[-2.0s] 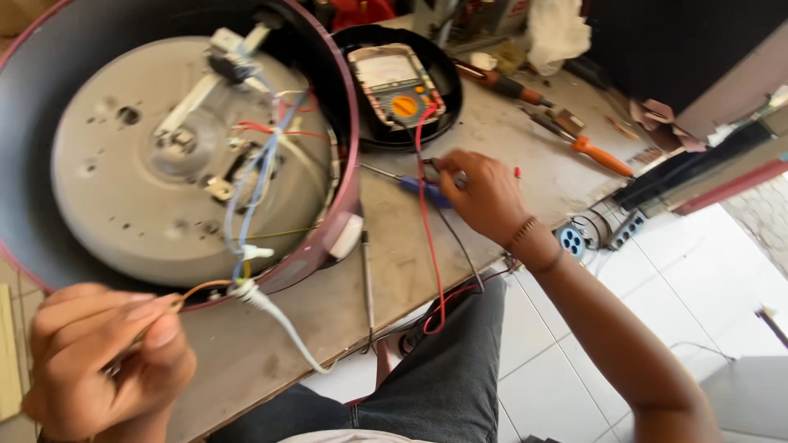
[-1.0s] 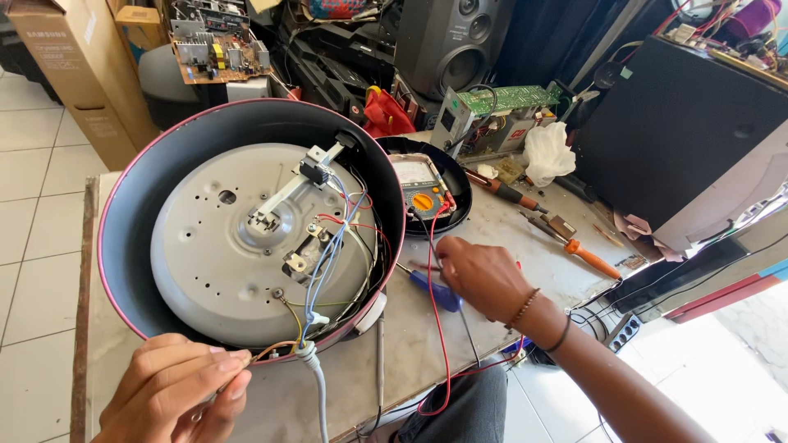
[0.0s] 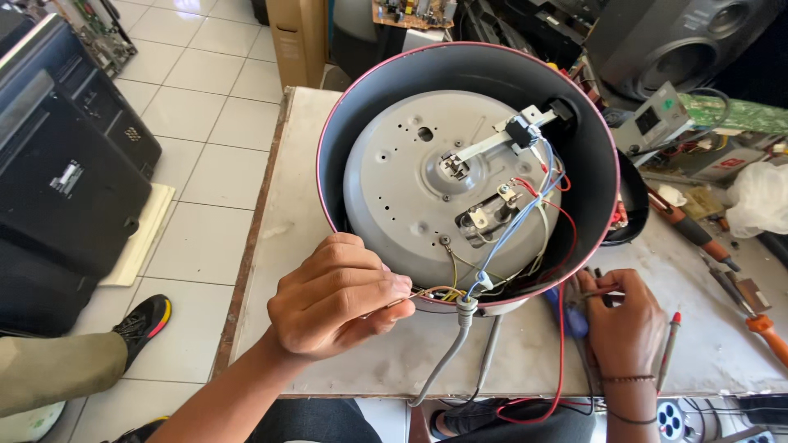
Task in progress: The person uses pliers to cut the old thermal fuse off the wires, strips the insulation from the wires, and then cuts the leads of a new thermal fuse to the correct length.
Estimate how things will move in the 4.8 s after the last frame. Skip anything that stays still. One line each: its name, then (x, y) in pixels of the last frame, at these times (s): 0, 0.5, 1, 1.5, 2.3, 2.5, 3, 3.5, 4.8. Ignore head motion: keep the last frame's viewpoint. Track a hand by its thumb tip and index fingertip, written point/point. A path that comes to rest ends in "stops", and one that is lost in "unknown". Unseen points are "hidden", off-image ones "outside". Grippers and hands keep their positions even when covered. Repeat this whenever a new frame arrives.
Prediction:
small red-handled cutting pliers: (601, 292) (621, 299) (653, 304) (650, 303) (638, 388) (680, 366) (577, 264) (493, 277) (496, 378)
brown wire with thermal fuse: (416, 293) (415, 293) (415, 294) (415, 292) (429, 246) (437, 244) (431, 266) (426, 271) (444, 298)
left hand: (407, 305)/(401, 286) (405, 299)/(399, 285) (404, 295)/(400, 286) (407, 295)/(401, 286) (440, 262)/(444, 248) (439, 252)/(450, 241) (419, 260)/(429, 263) (414, 278)/(432, 264) (427, 317)/(431, 303)
right hand: (586, 279)/(602, 286) (638, 271)/(600, 295) (664, 280)/(605, 290) (663, 280)/(603, 293) (683, 395)/(640, 362) (654, 365)/(605, 325) (590, 283)/(565, 241) (510, 279)/(530, 273) (474, 390)/outside

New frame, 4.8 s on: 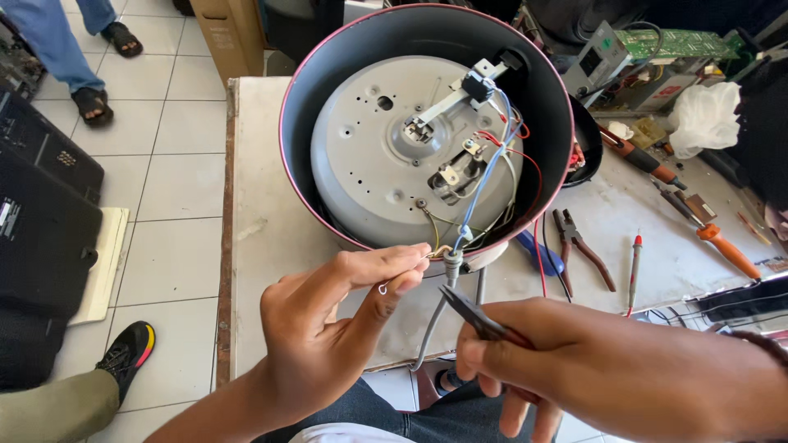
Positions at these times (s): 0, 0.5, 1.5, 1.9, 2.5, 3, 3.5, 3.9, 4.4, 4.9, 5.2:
small red-handled cutting pliers: (483, 322) (460, 295) (459, 292) (453, 283) (455, 294) (459, 281) (447, 298) (486, 293) (489, 282) (470, 325) (460, 317)
brown wire with thermal fuse: (422, 257) (422, 261) (420, 260) (415, 259) (420, 267) (434, 251) (431, 277) (418, 266) (389, 255) (398, 256) (402, 248)
left hand: (409, 277)/(411, 265) (408, 280)/(403, 270) (403, 278)/(399, 276) (402, 276)/(399, 271) (390, 259)/(409, 264) (411, 261)/(415, 238) (415, 279)/(413, 318) (399, 283)/(418, 279) (387, 296)/(388, 280) (372, 282)/(380, 251) (390, 246)/(387, 237)
right hand: (464, 337)/(468, 385) (441, 319)/(452, 370) (444, 315)/(461, 374) (436, 307)/(481, 358) (431, 292)/(460, 327) (433, 290)/(482, 329) (450, 304)/(462, 309) (486, 285)/(483, 268) (496, 250)/(471, 217) (426, 250)/(411, 240) (426, 238)/(412, 230)

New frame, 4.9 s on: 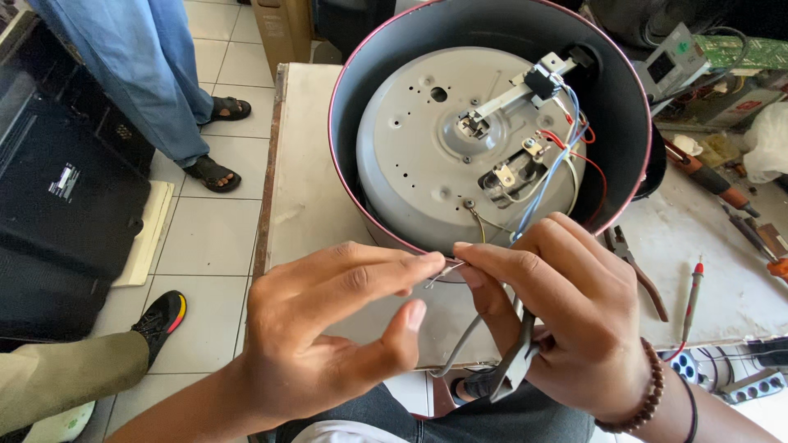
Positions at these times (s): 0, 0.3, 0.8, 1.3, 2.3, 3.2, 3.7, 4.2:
small red-handled cutting pliers: (520, 353) (508, 343) (543, 309) (538, 324) (562, 335) (595, 334) stops
brown wire with thermal fuse: (446, 267) (451, 259) (456, 255) (456, 251) (522, 261) hidden hidden hidden
left hand: (416, 292)/(428, 259) (440, 256)/(436, 245) (424, 238)/(433, 265) (433, 223)/(435, 269) (529, 224)/(503, 269) (593, 221)/(562, 262) (604, 219)/(561, 259) (605, 202)/(540, 250)
right hand: (475, 263)/(460, 251) (477, 250)/(461, 240) (480, 245)/(469, 243) (470, 246)/(471, 230) (517, 268)/(522, 262) (590, 259)/(562, 275) (573, 281)/(568, 278) (575, 254)/(556, 268)

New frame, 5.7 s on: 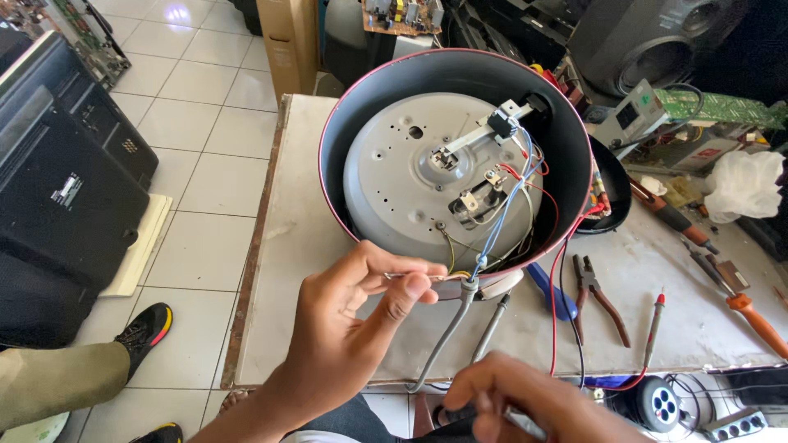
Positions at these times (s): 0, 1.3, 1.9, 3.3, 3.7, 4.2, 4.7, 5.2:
small red-handled cutting pliers: hidden (486, 290) (493, 286) (480, 301) (488, 372) (468, 360) (469, 352) (467, 350)
brown wire with thermal fuse: (425, 276) (425, 286) (433, 274) (429, 291) (429, 312) (440, 322) stops
left hand: (425, 287)/(425, 286) (413, 286)/(426, 285) (420, 275)/(436, 276) (412, 299)/(418, 288) (418, 321)/(420, 323) (430, 330)/(416, 348) (431, 327)/(423, 339) (427, 323)/(421, 334)
right hand: (478, 397)/(459, 407) (512, 265)/(534, 283) (498, 302)/(550, 321) (494, 298)/(528, 297) (455, 391)/(461, 423) (449, 383)/(439, 432) (451, 370)/(438, 423) (445, 365)/(437, 421)

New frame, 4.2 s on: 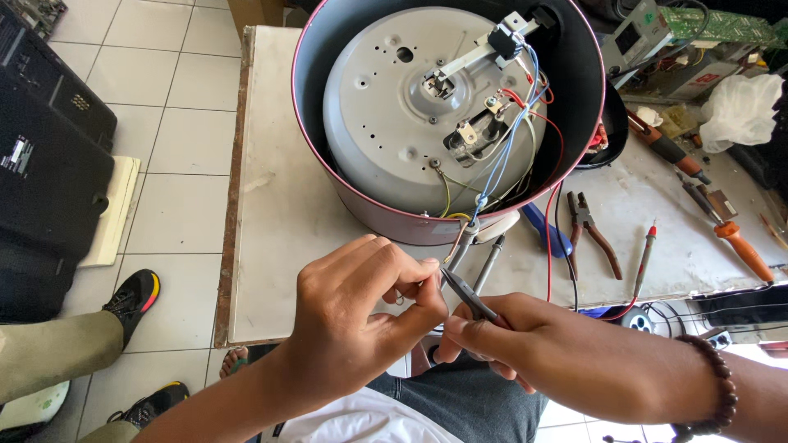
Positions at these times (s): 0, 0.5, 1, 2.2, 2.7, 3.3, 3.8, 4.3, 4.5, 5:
small red-handled cutting pliers: (472, 299) (471, 292) (469, 290) (440, 282) (437, 270) (437, 275) (427, 273) (442, 279) stops
brown wire with thermal fuse: (445, 261) (447, 260) (443, 259) (440, 258) (423, 253) (418, 255) (419, 257) (433, 265) (437, 269) (423, 262)
left hand: (433, 270)/(419, 290) (434, 267)/(426, 281) (429, 264)/(424, 275) (421, 272)/(429, 304) (430, 292)/(419, 249) (427, 311)/(405, 270) (392, 269)/(397, 312) (406, 288)/(408, 281) (417, 298)/(417, 279) (393, 277)/(409, 316)
right hand: (454, 323)/(444, 371) (455, 310)/(442, 362) (449, 306)/(442, 361) (423, 278)/(435, 316) (422, 258)/(422, 297) (421, 263)/(439, 307) (416, 256)/(422, 299) (423, 275)/(446, 324) (429, 286)/(453, 338) (431, 281)/(461, 323)

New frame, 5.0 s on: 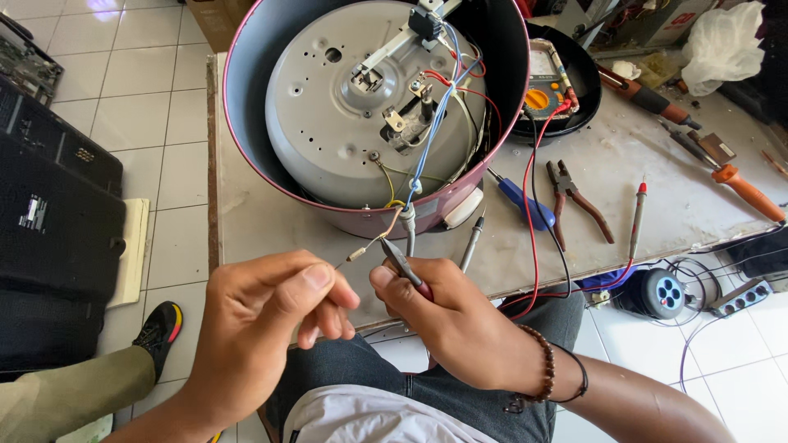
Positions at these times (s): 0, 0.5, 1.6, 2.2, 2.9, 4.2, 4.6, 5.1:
small red-handled cutting pliers: (405, 268) (601, 217) (575, 180) (577, 177) (563, 192) stops
large brown-handled combination pliers: (571, 197) (571, 197) (571, 197) (555, 185) (730, 119) (394, 257) (394, 260) (407, 262)
brown wire with thermal fuse: (357, 253) (338, 241) (356, 230) (366, 252) (379, 264) (371, 234) stops
left hand: (324, 272)/(352, 308) (304, 253)/(322, 290) (339, 242)/(340, 238) (355, 269)/(374, 263) (373, 277)/(383, 268) (342, 256)/(361, 234) (342, 256)/(360, 233) (357, 263)/(366, 236)
right hand: (376, 271)/(413, 309) (554, 227)/(541, 228) (569, 190)/(583, 177) (544, 221)/(561, 214) (666, 187)/(669, 144) (456, 305)/(410, 251) (459, 312)/(413, 256) (453, 306)/(425, 300)

